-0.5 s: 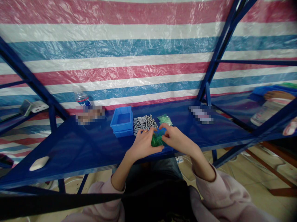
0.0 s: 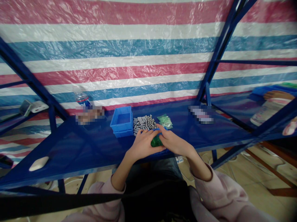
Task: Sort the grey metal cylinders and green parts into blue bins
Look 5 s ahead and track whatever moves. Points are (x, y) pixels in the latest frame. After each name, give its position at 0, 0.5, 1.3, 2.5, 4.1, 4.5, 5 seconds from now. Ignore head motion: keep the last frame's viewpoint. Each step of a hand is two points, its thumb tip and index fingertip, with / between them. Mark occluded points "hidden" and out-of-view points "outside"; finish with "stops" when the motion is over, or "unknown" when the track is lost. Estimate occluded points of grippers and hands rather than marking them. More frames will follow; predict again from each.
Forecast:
small green packet: (167, 123) (167, 123) (167, 123) (170, 125) (161, 138) (160, 139) hidden
left hand: (166, 148)/(161, 134) (165, 147)/(160, 140) (166, 147)/(160, 142) (166, 148)/(159, 142) (166, 148)/(159, 141) (165, 147)/(161, 133) (166, 147)/(161, 141)
right hand: (160, 136)/(155, 125) (160, 137)/(155, 126) (169, 130)/(164, 122) (169, 127)/(168, 124) (164, 139)/(158, 135) (165, 139)/(157, 129) (163, 140)/(155, 128)

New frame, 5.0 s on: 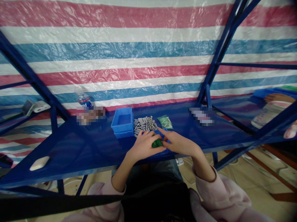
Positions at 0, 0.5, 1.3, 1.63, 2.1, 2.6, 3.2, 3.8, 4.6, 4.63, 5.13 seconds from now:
small green packet: (167, 124) (167, 124) (165, 124) (171, 124) (167, 129) (162, 139) hidden hidden hidden hidden hidden
right hand: (163, 142)/(155, 130) (165, 134)/(158, 123) (168, 129)/(163, 124) (171, 125)/(168, 123) (167, 130)/(166, 129) (164, 136)/(164, 139) (165, 137)/(166, 141) (164, 137)/(164, 141) (167, 139)/(164, 138) (167, 140)/(164, 138) (168, 140)/(161, 138)

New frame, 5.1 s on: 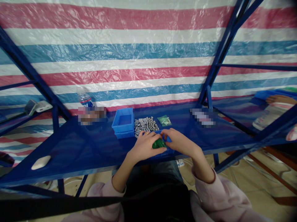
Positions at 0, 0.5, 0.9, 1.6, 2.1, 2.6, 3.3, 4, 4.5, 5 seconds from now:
small green packet: (165, 121) (165, 121) (165, 124) (168, 126) (164, 139) (163, 142) hidden hidden hidden hidden
left hand: (167, 150)/(162, 141) (167, 150)/(162, 142) (167, 150)/(162, 142) (167, 149)/(162, 141) (167, 150)/(161, 142) (167, 149)/(163, 140) (165, 147)/(164, 141) (164, 146)/(166, 140) stops
right hand: (168, 141)/(162, 139) (169, 129)/(163, 122) (168, 128)/(166, 123) (171, 127)/(170, 127) (168, 138)/(168, 141) (167, 140)/(166, 140) (167, 143)/(165, 139) (169, 146)/(165, 141) (167, 145)/(166, 143) (170, 123)/(165, 118)

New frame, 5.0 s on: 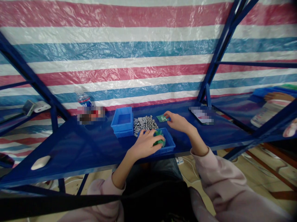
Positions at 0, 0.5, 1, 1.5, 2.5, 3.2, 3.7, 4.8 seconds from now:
blue plastic bin: (161, 142) (161, 142) (161, 142) (161, 142) (161, 142) (159, 142) (158, 144) (181, 130)
bunch of green packets: (159, 139) (159, 138) (159, 139) (159, 139) (159, 139) (159, 139) (158, 142) (181, 127)
small green packet: (162, 118) (163, 120) (168, 122) (169, 131) (168, 139) hidden hidden hidden
left hand: (162, 143)/(164, 142) (162, 143)/(164, 142) (162, 143)/(164, 142) (163, 144)/(164, 141) (163, 143)/(164, 140) (161, 137)/(161, 127) (151, 163)/(144, 134) (173, 151)/(169, 130)
right hand: (169, 121)/(164, 116) (168, 124)/(162, 120) (171, 124)/(168, 122) (171, 128)/(169, 125) (168, 134)/(167, 133) (170, 134)/(170, 136) (172, 143)/(170, 138) (191, 141)/(191, 127)

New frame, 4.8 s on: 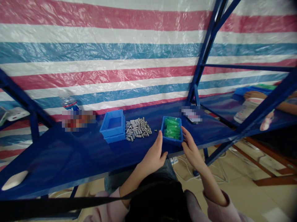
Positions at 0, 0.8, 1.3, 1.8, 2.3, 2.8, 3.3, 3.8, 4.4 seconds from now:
blue plastic bin: (172, 131) (173, 124) (175, 116) stops
bunch of green packets: (172, 128) (173, 121) (176, 114) stops
blue plastic bin: (113, 124) (113, 124) (113, 124) (113, 124) (113, 124) (113, 123) (108, 123) (138, 154) (146, 150)
left hand: (166, 153)/(161, 131) (172, 165)/(175, 146) (172, 166)/(174, 146) (172, 165)/(175, 146) (163, 149)/(164, 139) (124, 131)/(109, 125) (120, 134)/(105, 134) (125, 161)/(123, 149) (135, 168)/(130, 142)
right hand: (182, 141)/(182, 127) (169, 132)/(185, 121) (173, 125)/(190, 114) (175, 125)/(187, 115) stops

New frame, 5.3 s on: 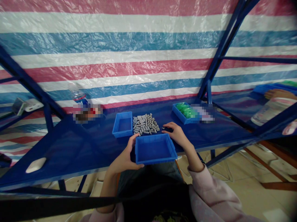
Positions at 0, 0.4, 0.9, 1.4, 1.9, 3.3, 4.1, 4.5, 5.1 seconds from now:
small grey metal cylinder: (163, 128) (164, 127) (162, 146) (159, 151) (159, 154) (165, 151) (161, 156) hidden hidden
small grey metal cylinder: hidden hidden hidden hidden hidden hidden (161, 143) (155, 145) (159, 153)
left hand: (144, 166)/(139, 134) (146, 165)/(139, 134) (147, 165)/(140, 134) (147, 165)/(141, 135) (145, 167)/(141, 148) (148, 162)/(145, 141) (145, 163)/(141, 149) stops
right hand: (162, 131)/(162, 127) (164, 126)/(164, 126) (164, 144)/(163, 142) (163, 142)/(160, 139) (164, 130)/(160, 125) (168, 128)/(168, 129) (163, 131)/(157, 125) (163, 132)/(156, 126) (164, 131)/(162, 131)

